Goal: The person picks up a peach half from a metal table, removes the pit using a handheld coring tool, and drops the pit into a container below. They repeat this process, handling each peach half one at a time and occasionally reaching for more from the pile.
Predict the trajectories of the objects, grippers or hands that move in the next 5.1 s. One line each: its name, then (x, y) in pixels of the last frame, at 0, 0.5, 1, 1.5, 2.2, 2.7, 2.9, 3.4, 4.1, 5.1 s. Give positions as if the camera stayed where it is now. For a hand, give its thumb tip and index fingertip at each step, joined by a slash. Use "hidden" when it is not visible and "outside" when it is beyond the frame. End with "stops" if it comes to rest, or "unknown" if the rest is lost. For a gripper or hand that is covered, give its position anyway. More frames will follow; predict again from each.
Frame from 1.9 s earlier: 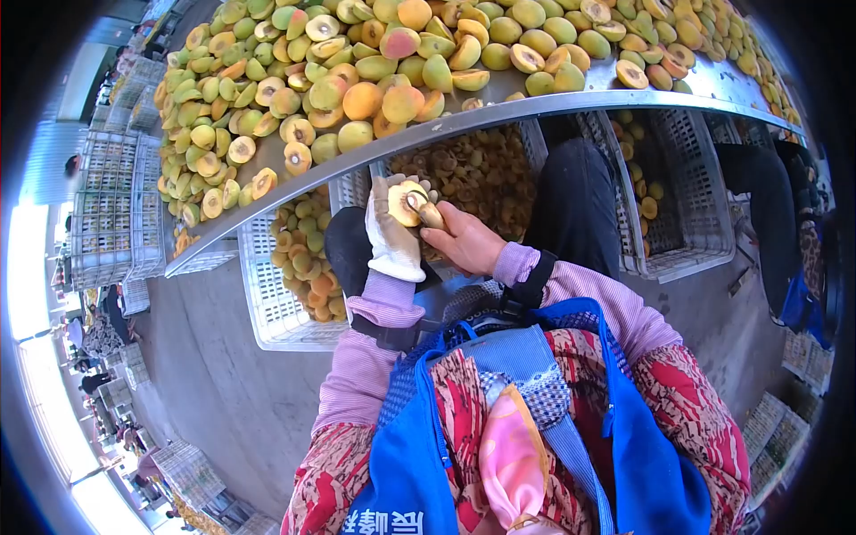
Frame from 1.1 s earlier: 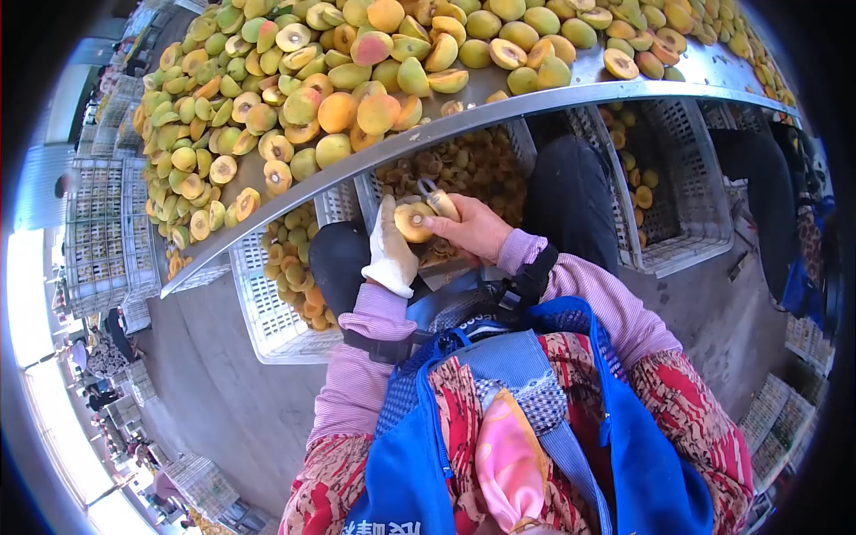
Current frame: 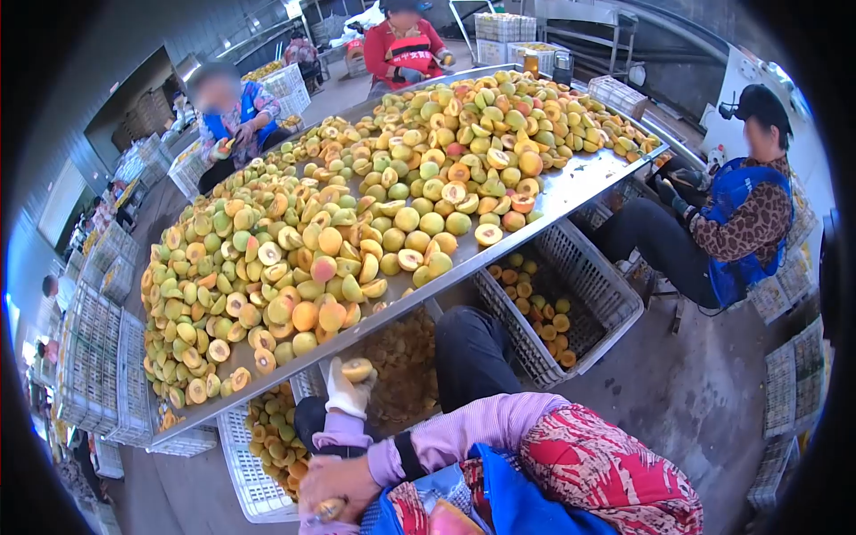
wooden-handled coring tool: (329, 508) (381, 382) (374, 378) (371, 377) (364, 383) (371, 391) (375, 395) (373, 397) (377, 382) (377, 372)
yellow peach half: (356, 369) (331, 371) (361, 376) (352, 373) (354, 373) (363, 381) (367, 384) (366, 384) hidden hidden
yellow-orange peach half: (265, 360) (265, 360) (265, 360) (265, 360) (265, 360) (265, 360) (265, 360) (265, 360) (265, 360) (352, 386)
left hand: (332, 359)/(348, 360) (308, 371)/(325, 357) (359, 374)/(356, 359) (335, 367)/(346, 358) (333, 362)/(343, 361) (352, 368)/(360, 369) (365, 374)/(368, 372) (352, 371)/(367, 372) (244, 385)/(237, 387) (351, 370)/(347, 367)
right hand: (349, 528)/(311, 517) (370, 398)/(380, 393) (376, 388)/(385, 382) (370, 388)/(380, 388) (364, 392)/(372, 389) (372, 405)/(379, 407) (376, 406)/(384, 412) (378, 401)/(388, 411) (377, 394)/(388, 391) (385, 385)/(391, 375)

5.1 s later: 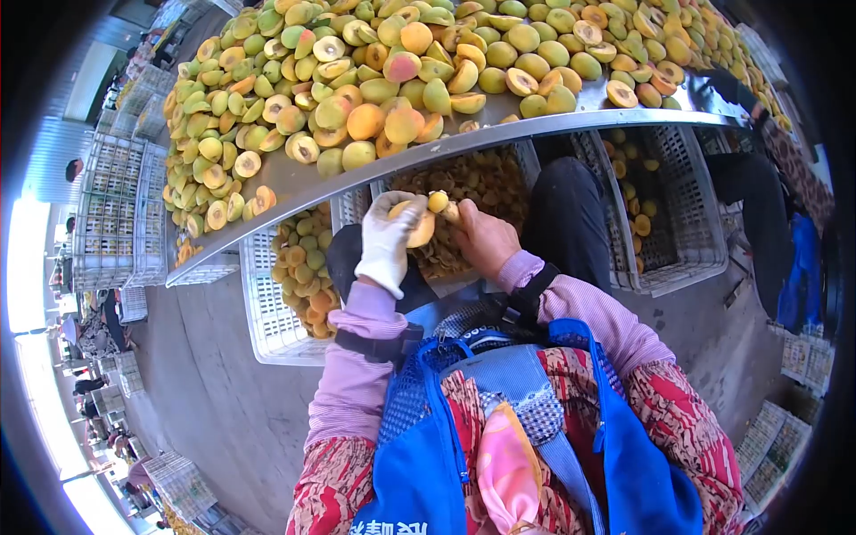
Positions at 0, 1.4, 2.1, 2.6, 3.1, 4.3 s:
wooden-handled coring tool: (449, 211) (432, 221) (434, 219) (432, 225) (433, 227) (440, 231)
yellow-orange peach half: (413, 223) (416, 209) (420, 207) (418, 212) (416, 213) (427, 211)
left hand: (417, 202)/(412, 197) (385, 191)/(412, 191) (389, 188)/(414, 188) (393, 192)/(409, 193) (396, 192)/(409, 194) (407, 193)/(421, 193)
right hand: (456, 231)/(467, 219) (427, 235)/(439, 230) (428, 235)/(442, 228) (428, 242)/(437, 238) (435, 246)/(439, 242) (439, 257)/(435, 253)

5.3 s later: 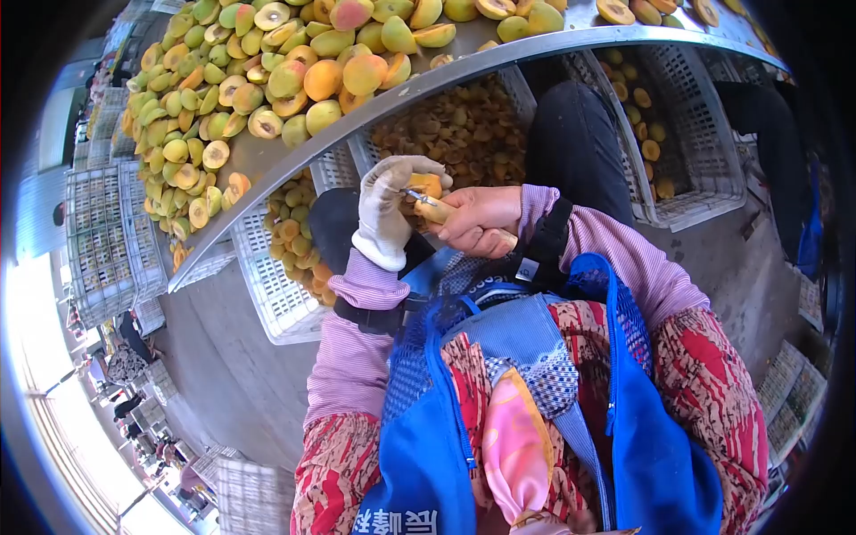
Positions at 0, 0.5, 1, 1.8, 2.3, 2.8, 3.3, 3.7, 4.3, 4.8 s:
wooden-handled coring tool: (432, 209) (426, 168) (441, 139) (400, 183) (403, 180) (401, 179) (400, 178) (417, 187) (425, 204) (418, 200)
yellow-orange peach half: (424, 189) (375, 184) hidden hidden hidden hidden hidden hidden hidden hidden
pale yellow peach half: (265, 124) (265, 124) (265, 124) (326, 162) (376, 171) (379, 167) (379, 167) (395, 172) (410, 187) (402, 178)
left hand: (401, 164)/(429, 170) (336, 166)/(365, 154) (239, 200)/(218, 205) (286, 161)/(323, 148) (330, 166)/(371, 149) (323, 165)/(372, 143) (326, 162)/(371, 143) (345, 142)/(395, 147) (386, 146)/(403, 162) (369, 150)/(391, 159)
right hand: (442, 241)/(444, 234) (418, 201)/(419, 196) (433, 158)/(441, 134) (399, 204)/(407, 199) (400, 202)/(411, 189) (394, 198)/(410, 184) (395, 196)/(410, 180) (417, 209)/(418, 198) (431, 235)/(435, 225) (424, 227)/(425, 220)

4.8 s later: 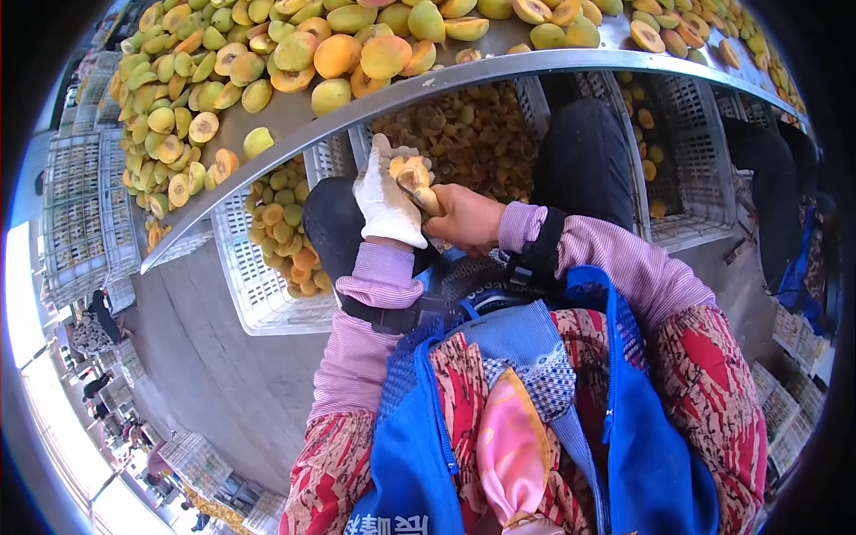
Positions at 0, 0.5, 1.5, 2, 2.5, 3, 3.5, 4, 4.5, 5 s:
wooden-handled coring tool: (427, 199) (437, 221) (438, 193) (423, 175) (453, 153) (441, 151) (444, 145) (417, 186) (418, 170) (418, 183)
pale yellow peach half: (411, 174) (435, 186) (424, 173) (405, 165) hidden hidden hidden hidden hidden hidden
yellow-green peach half: (330, 96) (330, 96) (330, 96) (330, 96) (330, 96) (330, 96) (319, 88) (393, 159) (395, 157) (397, 168)
left hand: (381, 139)/(402, 152) (425, 155)/(427, 160) (394, 143)/(414, 146) (413, 170)/(393, 148) (225, 200)/(213, 199) (410, 128)/(404, 127) (315, 82)/(306, 79) (352, 154)/(396, 140) (361, 146)/(400, 133) (363, 143)/(393, 140)
right hand: (431, 229)/(430, 221) (437, 248)/(436, 242) (445, 217)/(450, 194) (448, 179)/(450, 172) (453, 185)/(461, 169) (457, 169)/(460, 156) (440, 167)/(453, 149) (412, 207)/(424, 190) (410, 189)/(427, 177) (417, 206)/(425, 189)

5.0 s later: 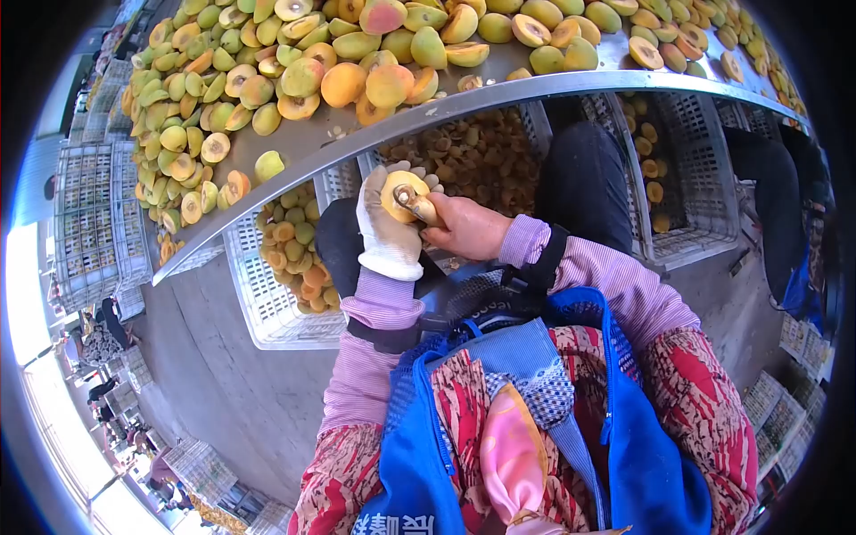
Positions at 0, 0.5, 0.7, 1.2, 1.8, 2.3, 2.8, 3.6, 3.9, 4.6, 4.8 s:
wooden-handled coring tool: (423, 209) (430, 212) (430, 220) (438, 219) (434, 226) (431, 187) (443, 193) (460, 164) (491, 144) (431, 202) (422, 216)
yellow-green peach half: (403, 195) (414, 200) (417, 196) (431, 188) (424, 206) (419, 185) hidden hidden hidden hidden hidden
red-blushed peach half: (389, 84) (389, 84) (389, 84) (389, 84) (389, 84) (389, 84) (389, 84) (389, 84) (351, 75) (405, 180) (396, 189)
left hand: (370, 171)/(399, 167) (393, 168)/(411, 169) (402, 167)/(419, 169) (407, 171)/(423, 160) (400, 183)/(417, 178) (383, 174)/(405, 169) (255, 209)/(237, 207) (383, 78)/(357, 62) (369, 72)/(358, 59) (367, 179)/(395, 168) (352, 178)/(397, 167)
right hand: (422, 231)/(430, 214) (431, 232)/(436, 215) (430, 244)/(436, 238) (433, 249)/(445, 251) (442, 253)/(450, 238) (453, 197)/(457, 190) (436, 214)/(448, 216) (462, 180)/(473, 162) (471, 161)/(477, 161) (423, 227)/(431, 228) (419, 236)/(425, 236)

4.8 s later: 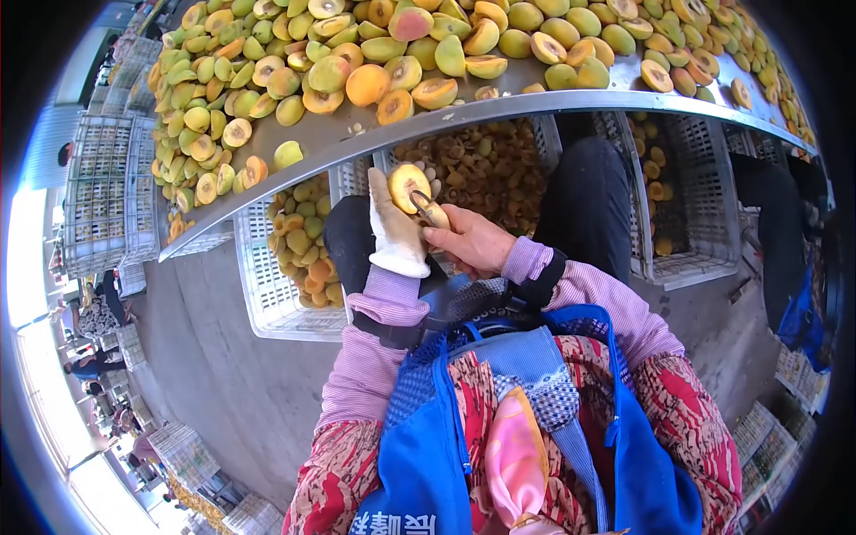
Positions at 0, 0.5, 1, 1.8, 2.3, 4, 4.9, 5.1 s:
wooden-handled coring tool: (432, 214) (429, 207) (437, 210) (442, 223) (446, 228) (450, 195) (430, 192) (430, 187)
red-blushed peach half: (409, 187) (412, 192) (416, 193) (430, 208) (438, 204) hidden hidden hidden
orange peach half: (366, 84) (366, 84) (366, 84) (366, 84) (366, 84) (398, 179) (414, 176) (419, 174)
left hand: (368, 172)/(412, 167) (359, 179)/(407, 169) (357, 173)/(413, 172) (413, 167)/(428, 182) (414, 166)/(439, 181) (392, 169)/(405, 161) (372, 165)/(405, 157) (383, 161)/(404, 151)
right hand: (427, 232)/(432, 234) (421, 223)/(439, 212) (431, 232)/(445, 226) (444, 253)/(458, 251) (444, 248)/(462, 254) (435, 213)/(438, 216) (425, 208)/(440, 197) (425, 202)/(440, 193)

